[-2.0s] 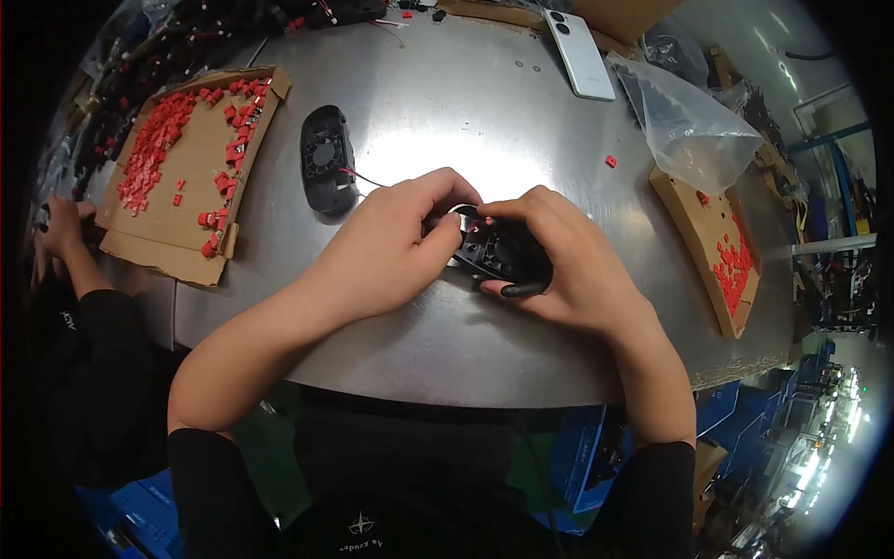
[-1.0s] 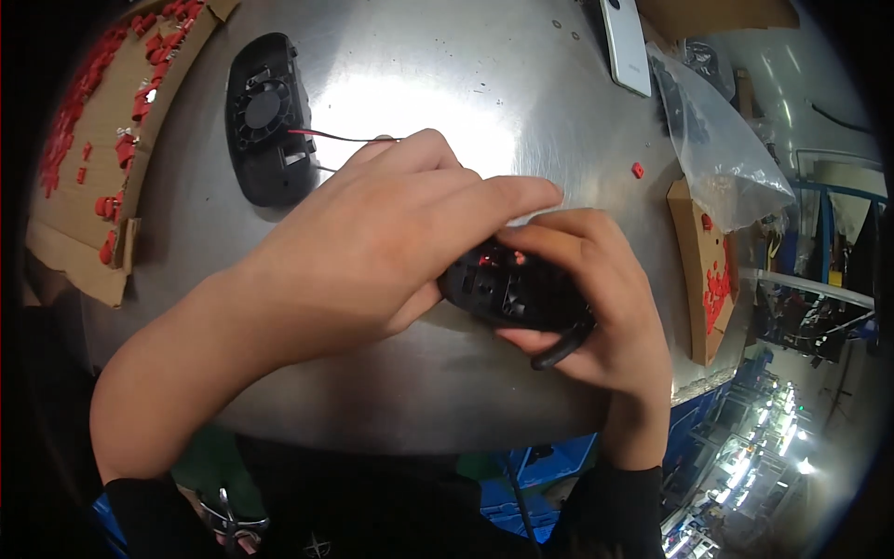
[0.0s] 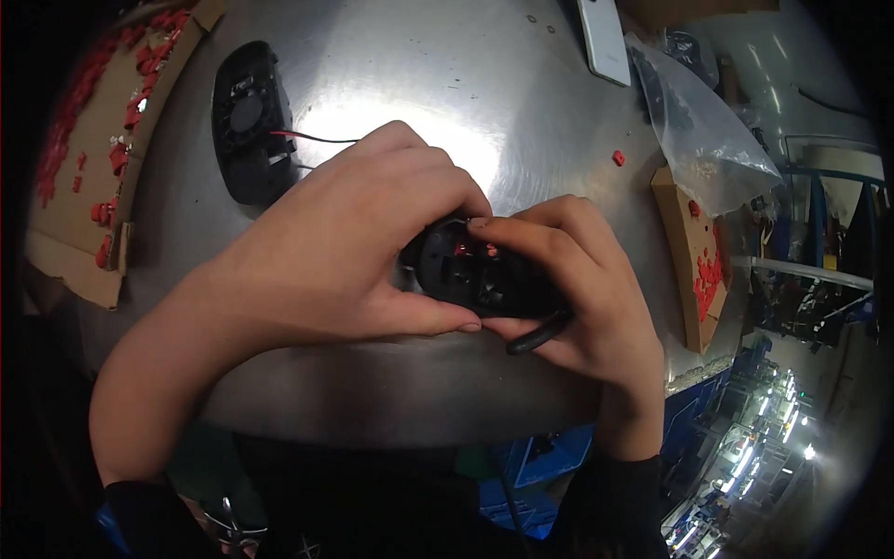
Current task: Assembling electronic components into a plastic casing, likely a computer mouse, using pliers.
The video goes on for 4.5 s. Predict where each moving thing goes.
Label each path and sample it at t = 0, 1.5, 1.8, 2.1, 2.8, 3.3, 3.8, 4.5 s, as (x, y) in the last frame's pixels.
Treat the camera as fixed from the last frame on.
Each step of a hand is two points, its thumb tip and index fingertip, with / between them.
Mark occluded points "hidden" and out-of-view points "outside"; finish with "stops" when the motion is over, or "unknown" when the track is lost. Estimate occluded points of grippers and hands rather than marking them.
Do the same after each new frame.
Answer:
black plastic casing with fan and wire: (486, 274) (516, 297) (546, 305) (540, 293) (525, 298) (513, 302) (499, 315) (496, 318)
black-handled cutting pliers: (539, 334) (623, 248) stops
small red plastic clip: (617, 158) hidden hidden hidden hidden hidden (609, 167) (602, 188)
left hand: (439, 312)/(469, 222) (495, 335)/(505, 263) (530, 340)/(526, 273) (512, 328)/(511, 263) (500, 311)/(537, 226) (480, 338)/(493, 264) (456, 356)/(483, 272) (457, 359)/(485, 273)
right hand: (485, 322)/(485, 229) (724, 191)/(723, 191) (736, 240)/(742, 244) outside (79, 188)/(80, 174) (541, 110)/(544, 95) (611, 178)/(616, 172) (607, 201)/(611, 190)

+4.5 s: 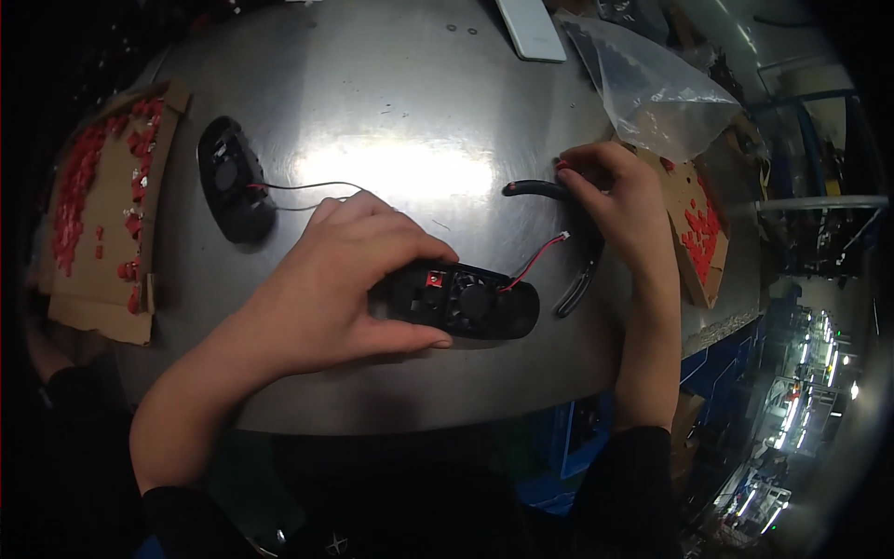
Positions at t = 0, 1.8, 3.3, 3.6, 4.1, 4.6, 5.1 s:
black plastic casing with fan and wire: (461, 300) (453, 288) (456, 289) (469, 286) (466, 283) (471, 280) (463, 278)
black-handled cutting pliers: (587, 231) (587, 231) (587, 231) (587, 231) (595, 202) (634, 209) (515, 300)
small red plastic clip: (560, 164) (441, 273) (447, 268) (444, 269) (436, 265) (445, 260) (443, 260)
left hand: (432, 342)/(442, 262) (437, 331)/(439, 252) (437, 325)/(442, 252) (438, 331)/(440, 253) (433, 326)/(436, 248) (447, 318)/(440, 246) (446, 315)/(440, 248)
right hand: (567, 175)/(570, 164) (466, 291)/(457, 272) (469, 301)/(459, 271) (570, 267)/(548, 167) (557, 260)/(565, 155) (621, 224)/(625, 161) (781, 412)/(624, 177)

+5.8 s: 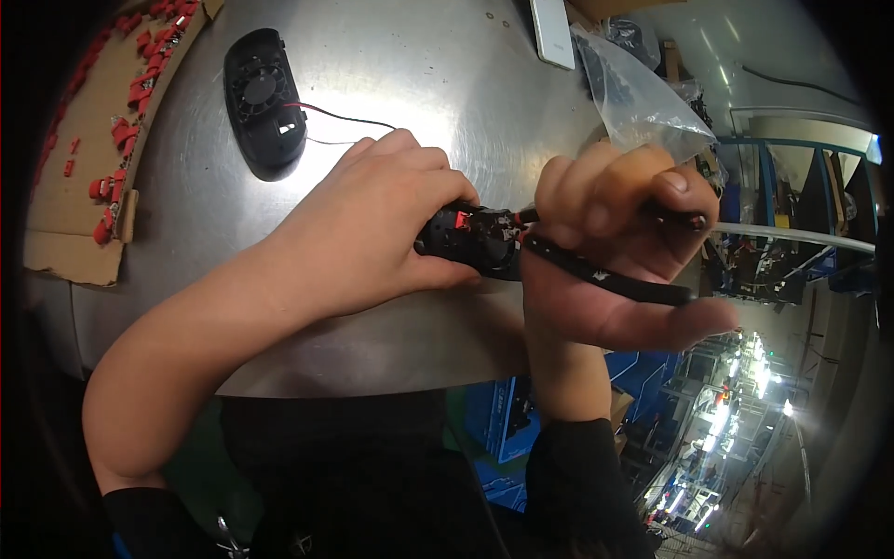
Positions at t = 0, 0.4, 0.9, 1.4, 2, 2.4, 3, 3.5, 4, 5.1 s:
black plastic casing with fan and wire: (475, 240) (478, 240) (483, 237) (483, 232) (484, 245) (480, 249) (488, 257) (492, 258) (497, 246) (508, 251)
black-handled cutting pliers: (566, 247) (568, 246) (557, 233) (544, 219) (498, 201) (565, 192) (556, 187) (546, 182) (584, 266) (586, 225)
small red plastic clip: (461, 221) (465, 221) (467, 221) (465, 219) (464, 227) (468, 230) (472, 234) (476, 237) (477, 232) (479, 231)
left hand: (458, 273)/(461, 209) (461, 270)/(459, 212) (459, 269)/(463, 210) (468, 265)/(455, 212) (458, 274)/(452, 217) (448, 284)/(461, 230) (458, 284)/(470, 240) (467, 288)/(479, 235) (477, 281)/(465, 221) (470, 283)/(489, 231)
right hand: (735, 363)/(697, 186) (735, 284)/(649, 128) (744, 247)/(654, 143) (723, 185)/(573, 111) (722, 223)/(624, 202) (679, 230)/(620, 252) (642, 230)/(624, 282) (752, 256)/(667, 175) (690, 393)/(671, 248) (717, 197)/(637, 122)

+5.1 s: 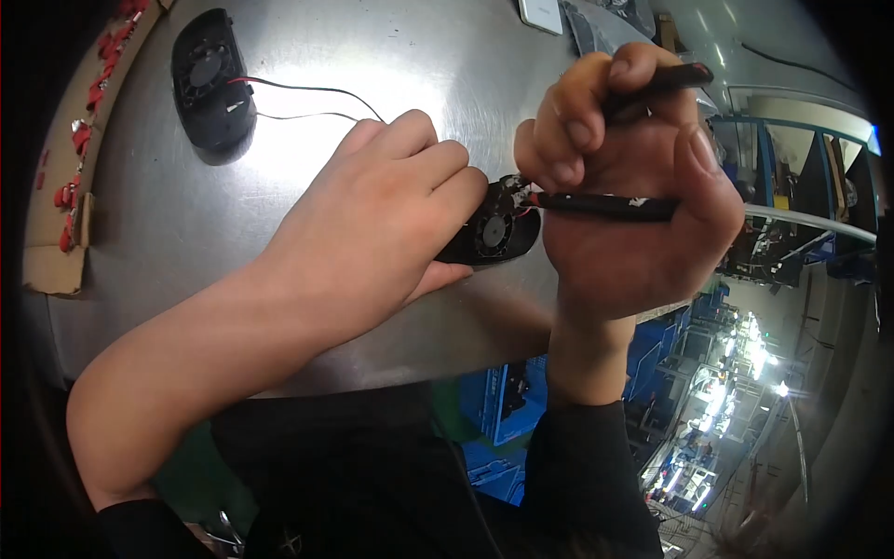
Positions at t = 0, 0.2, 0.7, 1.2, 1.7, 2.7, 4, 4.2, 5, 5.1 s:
black plastic casing with fan and wire: (486, 228) (473, 218) (474, 212) (482, 223) (479, 221) (480, 204) (483, 243) (471, 249) (414, 255) (428, 255)
black-handled cutting pliers: (573, 193) (551, 231) (543, 237) (564, 208) (560, 256) (564, 226) (624, 267) (597, 261) (597, 266) (580, 251)
small red plastic clip: (453, 206) (453, 206) (454, 201) hidden hidden (461, 187) (455, 225) (454, 226) hidden hidden
left hand: (446, 265)/(463, 206) (449, 256)/(447, 196) (454, 251)/(441, 192) (449, 257)/(457, 199) (447, 254)/(457, 201) (440, 240)/(463, 168) (443, 280)/(467, 196) (431, 288)/(456, 218) (440, 284)/(467, 229) (467, 287)/(495, 215)
right hand: (735, 163)/(633, 69) (698, 298)/(638, 126) (685, 374)/(658, 166) (704, 222)/(632, 86) (651, 304)/(637, 192) (704, 358)/(703, 216) (745, 347)/(707, 213) (731, 348)/(695, 235) (635, 449)/(592, 350) (577, 313)/(499, 188)

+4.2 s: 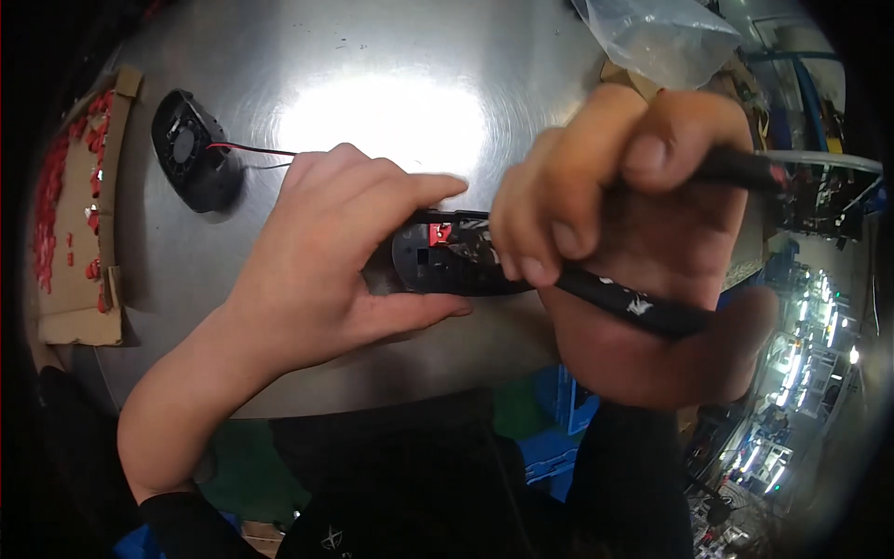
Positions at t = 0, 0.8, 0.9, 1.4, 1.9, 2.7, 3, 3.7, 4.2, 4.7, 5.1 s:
black plastic casing with fan and wire: (464, 256) (390, 276) (406, 273) (465, 263) (461, 271) (452, 265) (454, 262) (448, 241) (448, 248) (439, 271) (436, 283)
black-handled cutting pliers: (576, 273) (494, 316) (397, 320) (371, 322) (329, 174) (504, 339) (500, 333) (523, 215) (623, 289) (575, 295) (566, 347)
small red plastic clip: (440, 233) hidden hidden hidden hidden (430, 254) (430, 254) (420, 228) (417, 220) (404, 238) (404, 240)
left hand: (428, 304)/(437, 225) (429, 301)/(440, 239) (456, 303)/(471, 216) (447, 298)/(455, 162) (420, 298)/(413, 213) (433, 302)/(420, 229) (432, 299)/(422, 226) (433, 284)/(407, 216) (414, 287)/(424, 204) (402, 309)/(422, 240) (402, 321)/(420, 249)
right hand: (783, 395)/(728, 215) outside/(454, 459) (388, 419)/(292, 243) (265, 438)/(299, 340) (176, 401)/(248, 355) (709, 524)/(649, 252) (697, 527)/(627, 280) (746, 128)/(550, 4) (713, 315)/(611, 101) (620, 329)/(500, 138) (602, 405)/(529, 230)

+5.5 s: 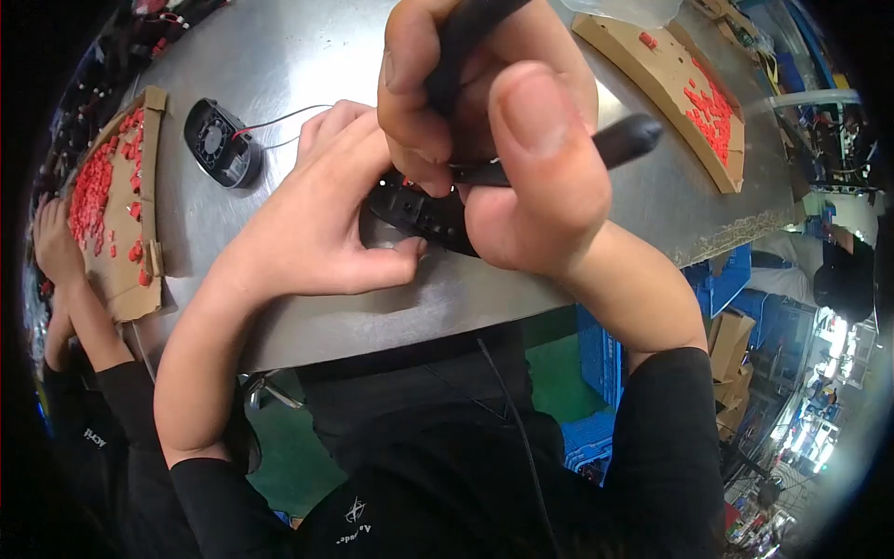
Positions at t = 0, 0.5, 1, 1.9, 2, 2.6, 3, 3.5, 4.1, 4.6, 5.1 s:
black plastic casing with fan and wire: (433, 217) (437, 201) (444, 196) (441, 202) (442, 202) (441, 201) (443, 202) (448, 232) (447, 219) (434, 193) (431, 200)
black-handled cutting pliers: (468, 165) (489, 123) (454, 117) (433, 129) (434, 129) (432, 124) (418, 127) (424, 143) (484, 95) (438, 133) (413, 145)
small red plastic clip: (408, 182) (414, 164) (415, 163) (417, 161) (418, 161) (416, 159) (417, 161) (421, 173) (426, 189) (406, 178) (416, 179)
left hand: (410, 258)/(426, 192) (468, 260)/(413, 115) (439, 221)/(427, 153) (442, 211)/(424, 150) (442, 212)/(426, 151) (443, 209)/(424, 148) (439, 212)/(426, 148) (447, 236)/(442, 171) (438, 262)/(421, 174) (453, 235)/(381, 179) (449, 240)/(393, 182)
right hand: (492, 3)/outside outside outside/(400, 3) outside outside outside/(409, 2) outside/(377, 47) outside/(325, 61) (721, 32)/outside (792, 280)/(445, 9) (687, 23)/(430, 37)

